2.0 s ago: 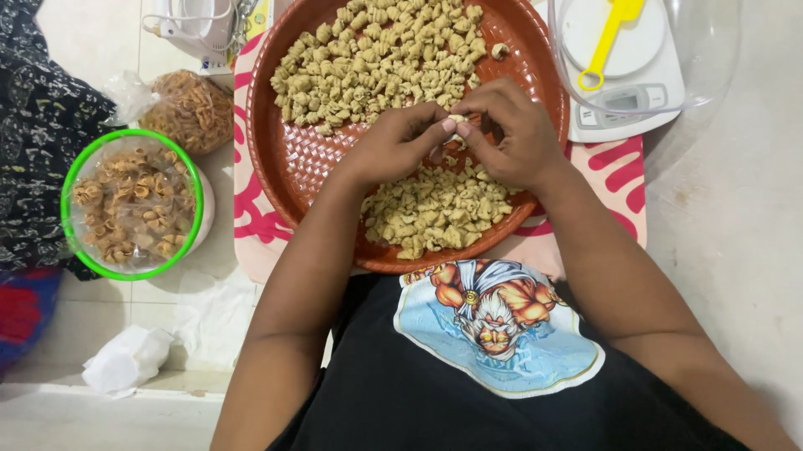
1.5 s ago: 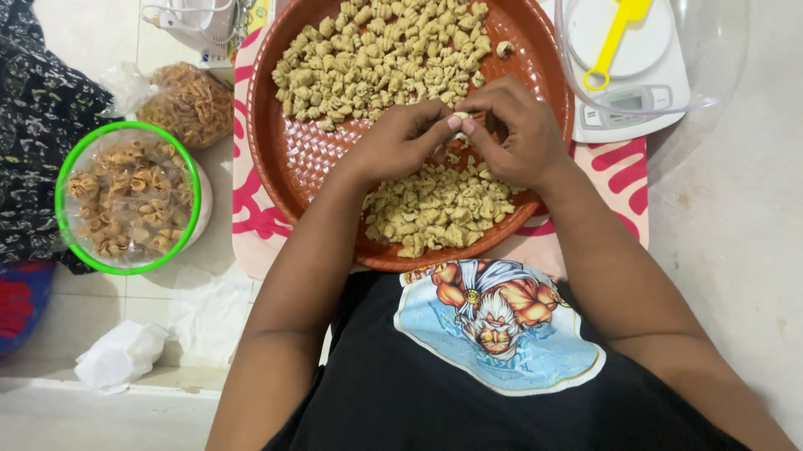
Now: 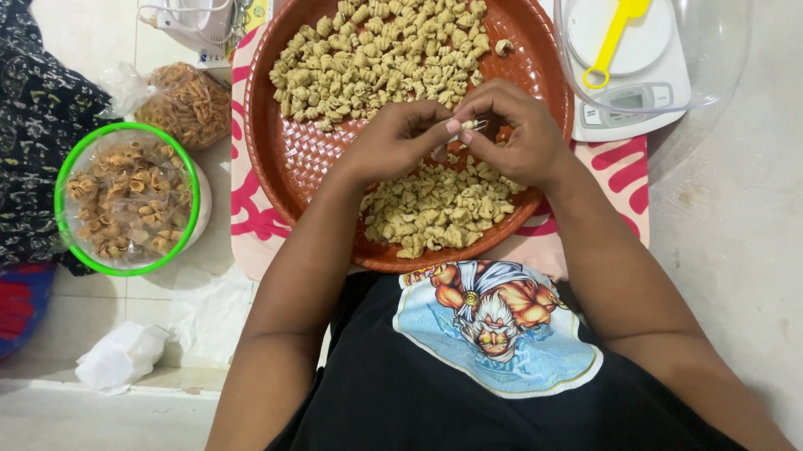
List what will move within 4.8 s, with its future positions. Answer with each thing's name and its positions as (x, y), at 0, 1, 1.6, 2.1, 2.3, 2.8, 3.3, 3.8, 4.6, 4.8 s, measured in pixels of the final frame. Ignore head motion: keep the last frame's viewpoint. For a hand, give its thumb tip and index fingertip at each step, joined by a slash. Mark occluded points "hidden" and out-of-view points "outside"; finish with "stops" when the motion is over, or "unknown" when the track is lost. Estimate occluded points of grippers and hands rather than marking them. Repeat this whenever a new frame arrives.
metal fork: (462, 128) (438, 127) (444, 120) (446, 127) (446, 124) (455, 124) (463, 123) (469, 125) (460, 116) (459, 116)
small curled dough piece: (468, 124) (466, 119) (467, 114) (468, 121) (470, 116) (479, 111) (480, 115) (485, 115) (480, 100) (480, 101)
left hand: (456, 130)/(456, 138) (464, 137)/(459, 134) (467, 128)/(460, 130) (469, 132)/(463, 140) (469, 126)/(462, 138) (470, 115)/(452, 141) (460, 115)/(466, 142) (469, 125)/(471, 132) (456, 112)/(466, 131) (450, 111)/(459, 134)
right hand: (461, 137)/(461, 122) (482, 99)/(457, 103) (487, 92)/(460, 99) (478, 98)/(481, 137) (483, 91)/(483, 135) (486, 88)/(486, 136) (495, 90)/(484, 120) (502, 94)/(496, 125) (520, 71)/(489, 107) (508, 79)/(487, 92)

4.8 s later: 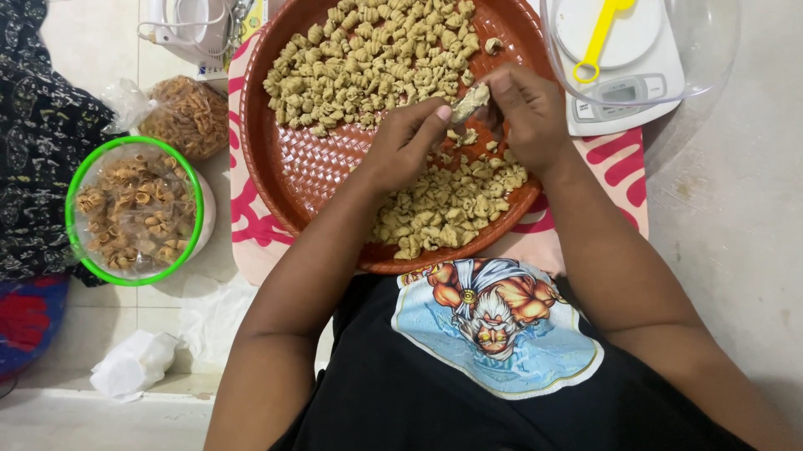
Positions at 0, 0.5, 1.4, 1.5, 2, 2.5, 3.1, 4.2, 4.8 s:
metal fork: (452, 118) (457, 133) (443, 100) (446, 100) (451, 105) (448, 105) (449, 107) (452, 114) (430, 100)
small curled dough piece: (472, 101) (477, 123) (462, 74) (469, 75) (472, 77) (469, 77) (473, 76) (490, 84) (459, 101)
left hand: (442, 113)/(453, 135) (451, 125)/(458, 136) (441, 107)/(455, 93) (448, 111)/(461, 97) (446, 112)/(460, 96) (445, 112)/(459, 98) (443, 115)/(459, 99) (442, 121)/(458, 118) (452, 114)/(454, 96)
right hand: (498, 79)/(479, 93) (491, 101)/(487, 115) (456, 105)/(458, 95) (446, 108)/(460, 88) (482, 83)/(485, 78) (462, 92)/(474, 80) (473, 82)/(483, 64) (482, 90)/(491, 94) (460, 109)/(467, 101)

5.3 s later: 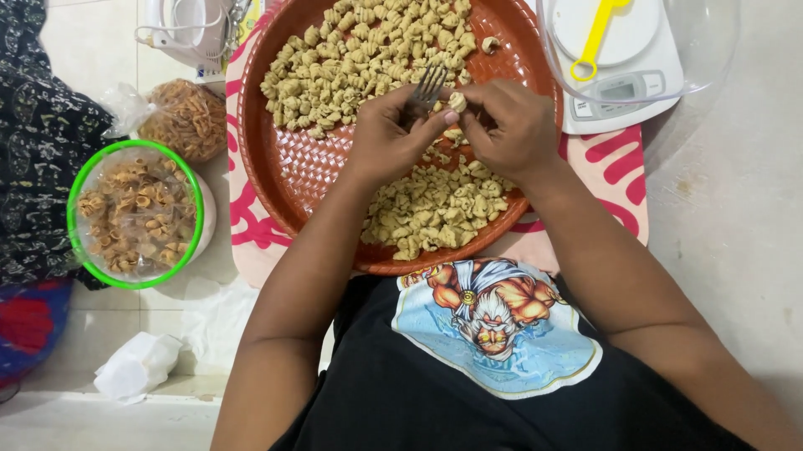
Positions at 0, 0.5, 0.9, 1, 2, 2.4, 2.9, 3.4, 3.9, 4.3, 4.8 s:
metal fork: (422, 99) (414, 97) (414, 109) (414, 109) (424, 110) (497, 47) (493, 54) (495, 74) (466, 76) (441, 86) (473, 45)
small curled dough piece: (457, 101) (452, 102) (451, 109) (454, 105) (475, 69) stops
small pale dough piece: hidden hidden hidden hidden hidden hidden hidden (435, 79) (408, 63) (374, 45) (423, 73)
left hand: (450, 117)/(448, 96) (440, 111)/(441, 101) (442, 116)/(444, 109) (439, 123)/(444, 99) (433, 120)/(443, 98) (445, 157)/(435, 157) (482, 178)/(478, 166) (424, 85)/(439, 77) (403, 70)/(407, 61) (369, 61)/(377, 50) (415, 74)/(423, 73)
right hand: (463, 109)/(456, 94) (452, 115)/(449, 90) (457, 117)/(453, 95) (462, 109)/(458, 90) (444, 145)/(441, 137) (506, 79)/(502, 61) (503, 81)/(503, 57) (501, 91)/(504, 103) (476, 98)/(469, 85) (464, 109)/(447, 83) (467, 105)/(471, 96)

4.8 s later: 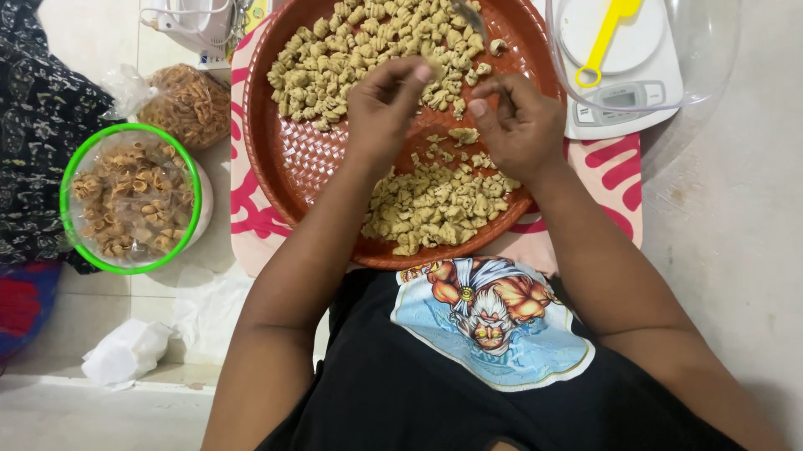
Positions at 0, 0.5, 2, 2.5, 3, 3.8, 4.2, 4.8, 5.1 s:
metal fork: (483, 44) (484, 64) (469, 73) (487, 57) (484, 63) (467, 59) (469, 56) (459, 105) (455, 127)
small pale dough piece: (432, 69) (461, 98) (460, 104) (463, 97) (463, 95) (466, 107) (467, 100) (459, 96) (463, 103)
left hand: (423, 70)/(432, 69) (457, 99)/(445, 82) (451, 108)/(453, 104) (453, 100)/(455, 98) (453, 99)/(452, 92) (454, 103)/(467, 97) (455, 102)/(466, 92) (445, 104)/(448, 102) (449, 111)/(455, 109)
right hand: (474, 103)/(478, 94) (473, 105)/(477, 96) (476, 114)/(473, 105) (476, 102)/(483, 89) (474, 105)/(474, 90) (479, 90)/(475, 115) (476, 82)/(480, 122) (458, 110)/(459, 71) (466, 104)/(467, 98)

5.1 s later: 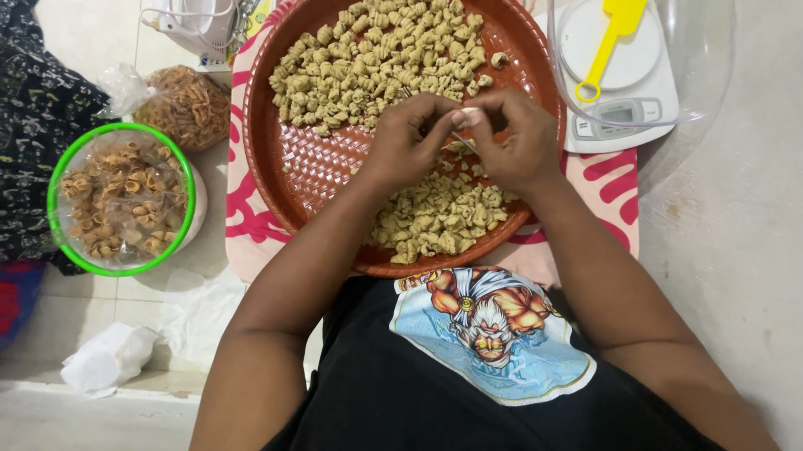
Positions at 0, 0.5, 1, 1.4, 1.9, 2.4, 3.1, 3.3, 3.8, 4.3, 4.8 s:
left hand: (453, 121)/(459, 119) (456, 105)/(454, 108) (463, 105)/(459, 96) (450, 113)/(455, 110) (454, 107)/(454, 113) (457, 114)/(456, 109) (453, 106)/(459, 115) (461, 110)/(459, 117) (459, 110)/(459, 120) stops
right hand: (471, 115)/(472, 109) (467, 119)/(469, 82) (467, 114)/(474, 92) (475, 111)/(466, 106) (464, 114)/(467, 91) (484, 107)/(474, 97) (469, 106)/(469, 99) stops

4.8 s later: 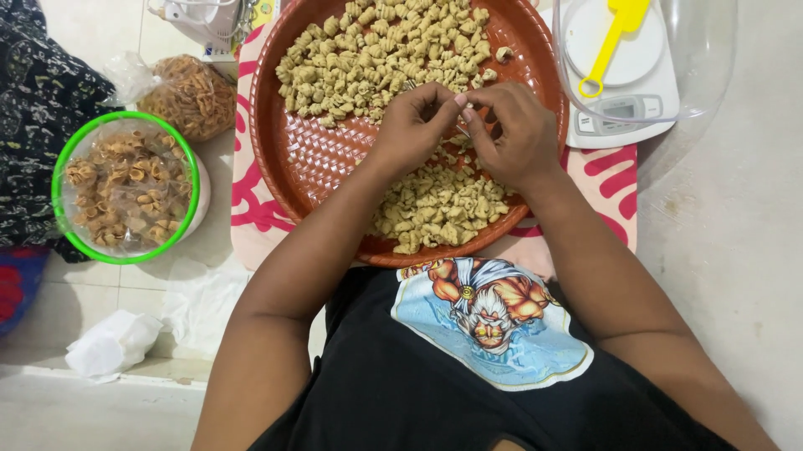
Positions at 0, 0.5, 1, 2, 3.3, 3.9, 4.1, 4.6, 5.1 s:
metal fork: (459, 128) (462, 127) (463, 128) (463, 129) (475, 138) (449, 120) (449, 126) (469, 89) (460, 102)
small pale dough piece: (467, 105) (468, 107) (468, 109) (466, 107) (474, 108) (440, 82) (429, 73) (400, 51) (404, 50)
left hand: (462, 103)/(458, 116) (462, 106)/(457, 119) (460, 107)/(454, 119) (459, 104)/(461, 101) (468, 111)/(473, 100) (421, 74)/(420, 93) (415, 69)/(413, 96) (409, 57)/(401, 31) (401, 53)/(414, 68)
right hand: (469, 109)/(471, 96) (469, 110)/(472, 98) (469, 110)/(471, 99) (475, 104)/(475, 99) (494, 118)/(472, 102) (457, 130)/(460, 122) (455, 134)/(463, 131) (479, 103)/(474, 84) (470, 110)/(465, 71)

